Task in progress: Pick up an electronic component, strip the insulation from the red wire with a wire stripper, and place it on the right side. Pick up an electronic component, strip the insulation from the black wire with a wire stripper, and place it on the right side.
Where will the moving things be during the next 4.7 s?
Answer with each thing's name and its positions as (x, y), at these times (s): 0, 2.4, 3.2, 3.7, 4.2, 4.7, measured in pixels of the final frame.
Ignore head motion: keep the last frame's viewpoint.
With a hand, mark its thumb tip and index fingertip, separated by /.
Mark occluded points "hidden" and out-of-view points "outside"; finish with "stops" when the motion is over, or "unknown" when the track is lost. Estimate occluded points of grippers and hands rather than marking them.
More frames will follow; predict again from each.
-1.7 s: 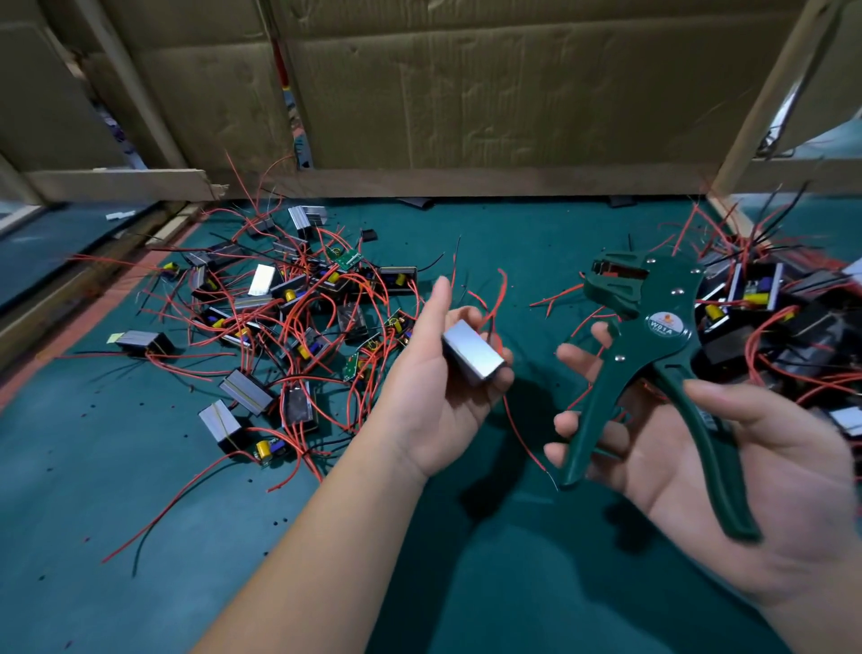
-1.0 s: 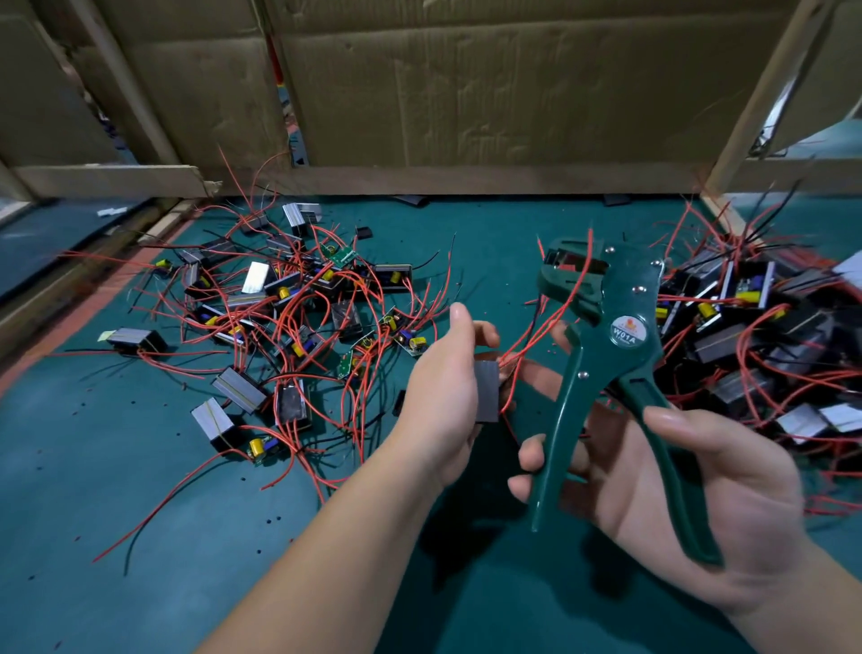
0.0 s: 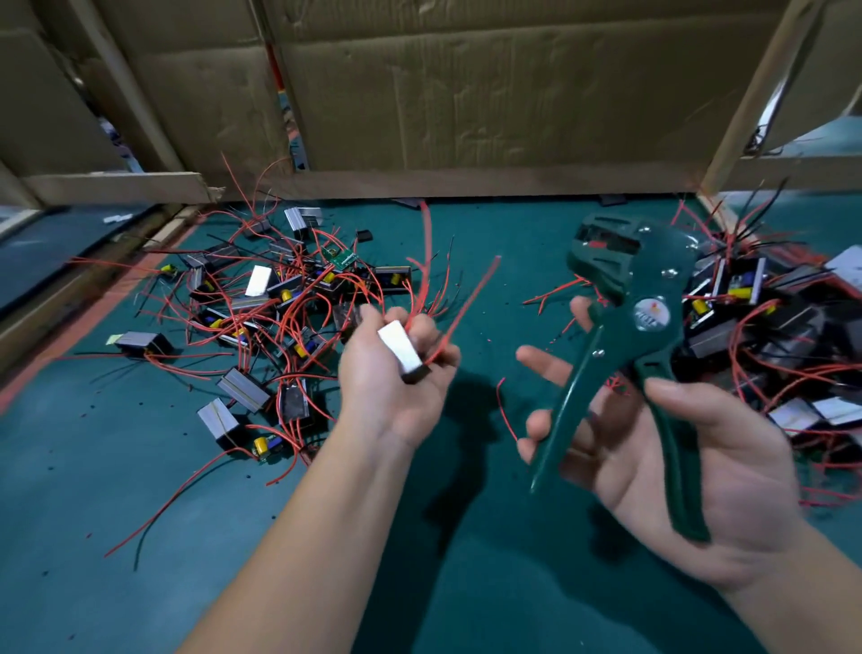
green wire stripper: (640, 332) hidden hidden (611, 336) (665, 308) (628, 325)
black and silver component with wires: (403, 351) hidden hidden (544, 401) (509, 375) (481, 369)

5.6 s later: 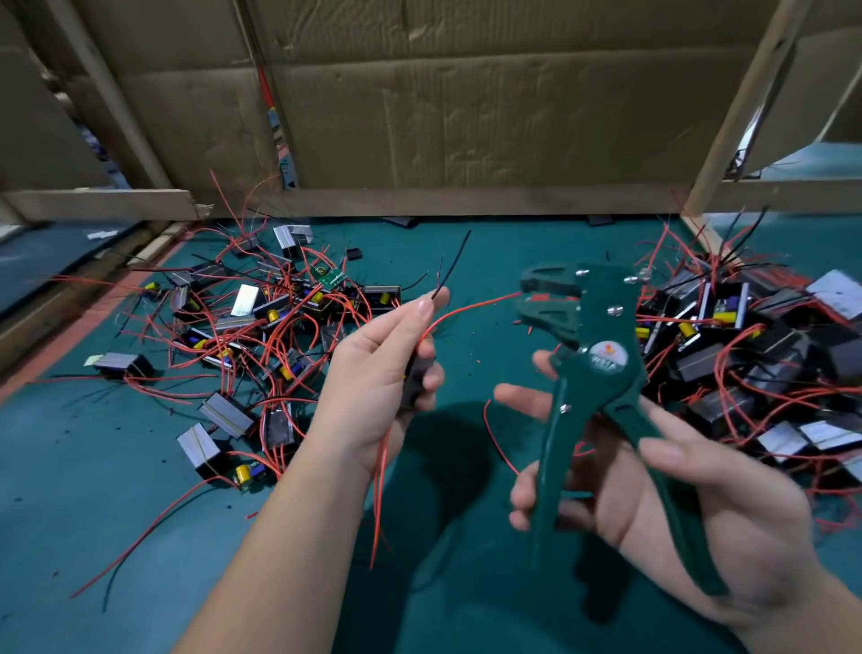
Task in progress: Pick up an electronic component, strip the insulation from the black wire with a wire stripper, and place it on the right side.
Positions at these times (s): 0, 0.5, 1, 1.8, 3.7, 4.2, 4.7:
green wire stripper: (601, 372) (596, 382) (592, 392) (592, 382) (602, 377) (607, 374) (612, 370)
black and silver component with wires: (415, 383) (382, 391) (402, 382) (428, 371) (413, 418) hidden hidden
left hand: (434, 300)/(456, 293) (432, 324)/(432, 330) (423, 333)/(420, 342) (427, 329)/(461, 316) (382, 289)/(437, 355) (507, 345)/(512, 397) (511, 382)/(535, 366)

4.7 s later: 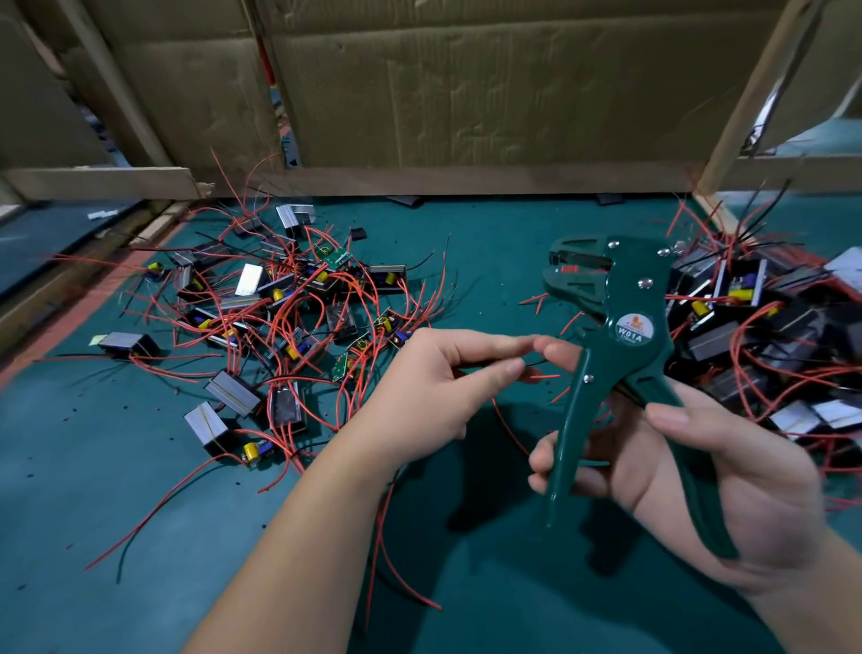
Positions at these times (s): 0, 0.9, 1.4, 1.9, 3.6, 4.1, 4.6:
green wire stripper: (625, 347) (599, 362) (581, 373) (576, 375) (617, 358) hidden hidden
left hand: (518, 361)/(543, 345) (497, 325)/(499, 333) (465, 305)/(471, 314) (461, 313)/(468, 317) (493, 335)/(496, 353) unknown
right hand: (613, 451)/(605, 377) (611, 460)/(525, 374) (590, 443)/(518, 375) (617, 433)/(509, 406) (631, 368)/(552, 379) unknown

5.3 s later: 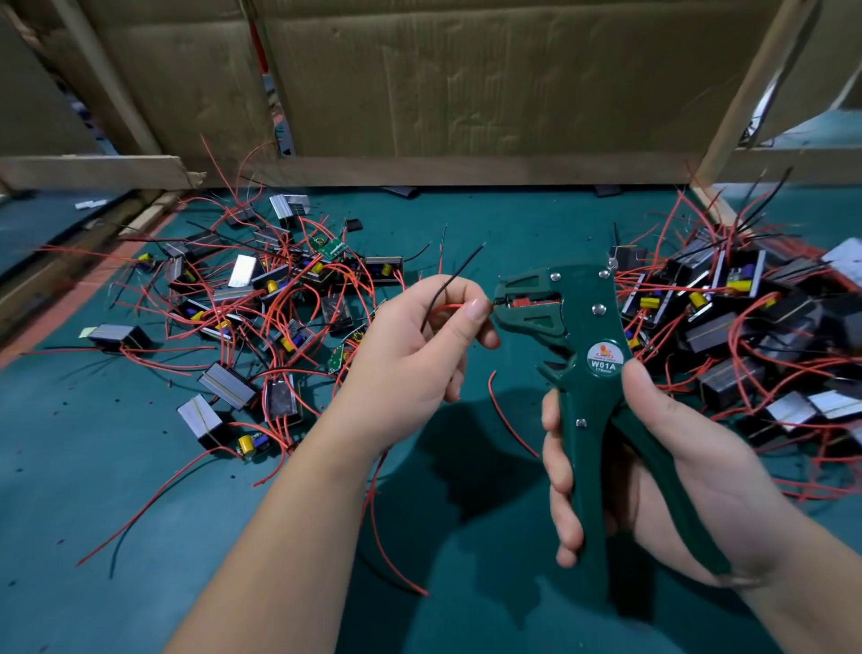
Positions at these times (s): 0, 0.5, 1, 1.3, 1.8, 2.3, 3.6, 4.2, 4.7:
green wire stripper: (597, 373) (569, 379) (540, 384) (553, 375) (594, 350) (607, 344) (821, 243) (816, 261) (819, 255)
black and silver component with wires: hidden (438, 403) (455, 394) (471, 398) (516, 361) (524, 336) hidden hidden hidden
left hand: (477, 297)/(483, 318) (406, 268)/(459, 318) (404, 289)/(476, 314) (450, 279)/(482, 316) (502, 289)/(521, 319) (516, 340)/(516, 337) (466, 317)/(484, 318) (469, 322)/(488, 323) (408, 310)/(426, 281)

